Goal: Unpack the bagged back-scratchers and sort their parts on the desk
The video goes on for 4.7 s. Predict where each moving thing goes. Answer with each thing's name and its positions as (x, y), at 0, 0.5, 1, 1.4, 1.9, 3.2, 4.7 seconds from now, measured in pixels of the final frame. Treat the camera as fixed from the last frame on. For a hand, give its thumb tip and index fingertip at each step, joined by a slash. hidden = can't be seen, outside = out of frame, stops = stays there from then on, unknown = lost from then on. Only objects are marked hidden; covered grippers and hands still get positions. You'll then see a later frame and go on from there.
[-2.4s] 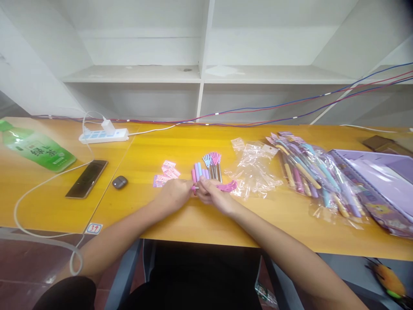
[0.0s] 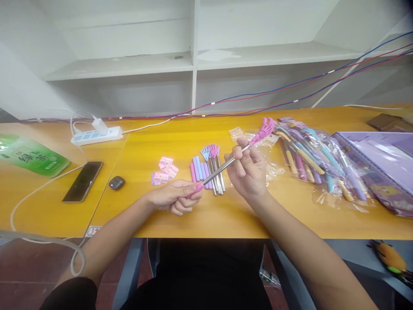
pink back-scratcher with metal shaft: (236, 156) (242, 152) (216, 168) stops
pink handle grip: (194, 190) (186, 188) (189, 178) (189, 179) (187, 179) (189, 171) (189, 171)
left hand: (200, 184)/(186, 196) (198, 174)/(198, 189) (190, 170)/(189, 170) (189, 178)/(190, 172) (189, 182)/(188, 179) (194, 187)/(197, 175) (191, 187)/(195, 178)
right hand: (239, 151)/(231, 142) (242, 137)/(238, 135) (212, 163)/(211, 154) (212, 164)/(212, 159) (222, 158)/(222, 153) (234, 170)/(236, 167) (234, 145)/(254, 133)

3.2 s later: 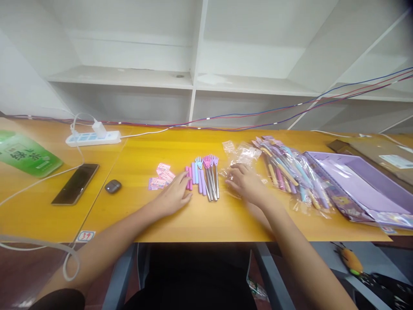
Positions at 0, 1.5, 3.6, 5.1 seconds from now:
bunch of empty clear plastic bags: (244, 164) (241, 164) (243, 158) (267, 207)
left hand: (190, 193)/(193, 182) (188, 193)/(192, 184) (189, 187)/(193, 175) (250, 205)/(272, 209)
right hand: (227, 179)/(228, 177) (226, 156)/(243, 147) (233, 155)/(237, 150) (277, 170)/(245, 183)

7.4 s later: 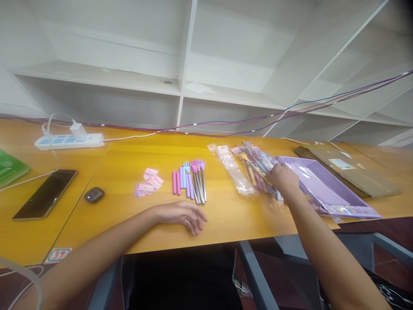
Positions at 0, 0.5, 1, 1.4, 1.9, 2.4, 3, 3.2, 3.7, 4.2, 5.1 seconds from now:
purple back-scratcher with metal shaft: hidden (277, 171) (225, 177) (162, 185) (167, 192) (168, 196) (171, 197) (170, 197) (170, 200) (171, 215) (184, 161)
purple handle grip: hidden hidden hidden (149, 220) (144, 226) (146, 229) (147, 229) (147, 229) (147, 231) (142, 236) (179, 192)
clear plastic sleeve bag: hidden (277, 171) (230, 182) (158, 197) (159, 205) (160, 208) (163, 206) (162, 206) (163, 209) (163, 220) (182, 164)
small pink label card: hidden hidden hidden (170, 160) (183, 174) (180, 173) (184, 174) (183, 172) (188, 167) (184, 170) hidden
left hand: (199, 219)/(206, 222) (199, 221)/(206, 222) (188, 183)/(192, 177) (174, 167)/(174, 177) (182, 174)/(185, 182) (184, 181)/(183, 184) (186, 184)/(186, 199) (183, 183)/(185, 199) (184, 186)/(193, 192) (193, 207)/(202, 209) (177, 171)/(177, 167)

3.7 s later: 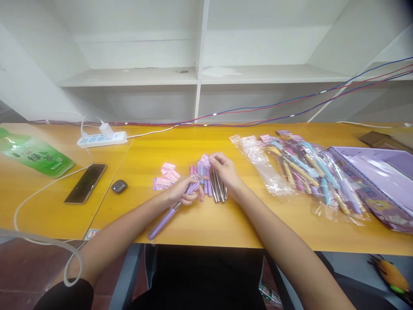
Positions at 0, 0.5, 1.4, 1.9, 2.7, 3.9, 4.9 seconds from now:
purple back-scratcher with metal shaft: (185, 195) (186, 211) (198, 155) (230, 151) (230, 152) (224, 150) (220, 167)
purple handle grip: (162, 224) (157, 228) (193, 187) (207, 173) (201, 166) (193, 166) (194, 171)
clear plastic sleeve bag: (177, 204) (177, 215) (196, 158) (232, 147) (230, 151) hidden (259, 164)
left hand: (200, 181)/(210, 189) (209, 204)/(220, 208) (190, 166)/(191, 161) (199, 182)/(194, 171) (193, 171)/(193, 170) (190, 165)/(188, 171) (192, 174)/(195, 174)
right hand: (210, 156)/(209, 161) (202, 163)/(197, 163) (190, 177)/(190, 175) (234, 142)/(231, 154) (248, 137)/(240, 149) unknown

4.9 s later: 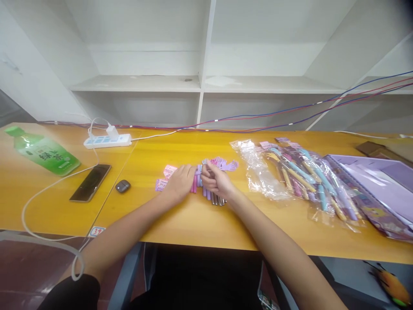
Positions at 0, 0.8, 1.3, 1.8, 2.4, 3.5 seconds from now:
purple back-scratcher with metal shaft: (221, 170) (226, 168) (236, 178) (217, 161) (241, 167) (278, 147)
purple handle grip: (196, 173) (200, 170) (202, 190) (192, 172) (207, 183) (199, 187)
left hand: (194, 176)/(196, 176) (197, 178)/(198, 181) (207, 194)/(195, 202) (195, 174)/(193, 178) (212, 187)/(204, 194) (207, 183)/(199, 195)
right hand: (205, 161)/(208, 174) (211, 158)/(215, 175) (215, 172)/(223, 190) (211, 163)/(208, 161) (217, 164)/(232, 174) (282, 133)/(266, 141)

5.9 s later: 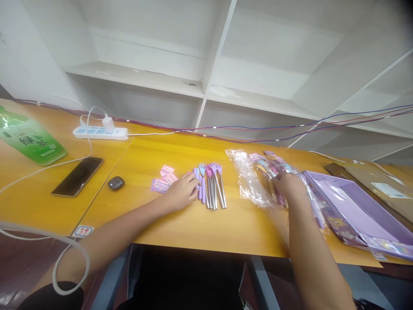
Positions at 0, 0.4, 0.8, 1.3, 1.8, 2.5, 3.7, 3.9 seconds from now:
bagged blue back-scratcher: hidden hidden (278, 156) (185, 194) (182, 198) stops
left hand: (196, 188)/(198, 190) (195, 187)/(199, 188) (200, 186)/(204, 179) (203, 180)/(198, 186) (203, 182)/(201, 191) (202, 189)/(201, 189) (203, 189)/(204, 188) (204, 190)/(206, 186)

